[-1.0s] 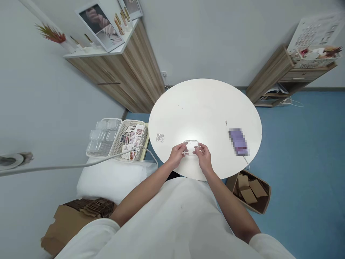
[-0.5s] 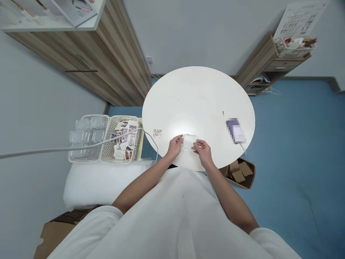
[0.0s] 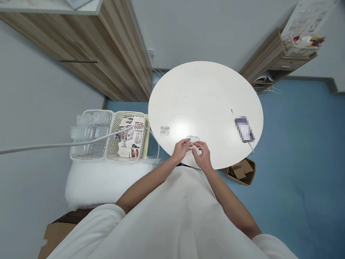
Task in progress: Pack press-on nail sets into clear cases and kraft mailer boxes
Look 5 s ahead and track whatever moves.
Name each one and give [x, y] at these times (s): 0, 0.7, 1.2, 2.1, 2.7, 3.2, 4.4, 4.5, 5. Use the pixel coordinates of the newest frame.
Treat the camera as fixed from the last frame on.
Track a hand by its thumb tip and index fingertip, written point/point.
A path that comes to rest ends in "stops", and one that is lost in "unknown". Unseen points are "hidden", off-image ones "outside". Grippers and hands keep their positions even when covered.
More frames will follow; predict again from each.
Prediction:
clear plastic hinged case: [193, 142] [204, 143] [208, 140] [202, 142] [202, 142] [205, 136] stops
press-on nail set card: [165, 131] [165, 131] [165, 131] [165, 131] [165, 131] [165, 131] [166, 130] [166, 131] [173, 133]
left hand: [191, 143]/[192, 141] [202, 152]/[200, 135] [208, 149]/[203, 134] [199, 154]/[196, 138] [199, 154]/[196, 142] [200, 149]/[199, 139] [165, 136]/[163, 127] [165, 136]/[163, 127] [171, 139]/[168, 128]
right hand: [194, 149]/[194, 144] [206, 151]/[208, 142] [212, 146]/[213, 139] [205, 150]/[207, 142] [205, 150]/[208, 143] [207, 147]/[207, 139] [171, 136]/[171, 126] [171, 136]/[171, 127] [172, 139]/[174, 129]

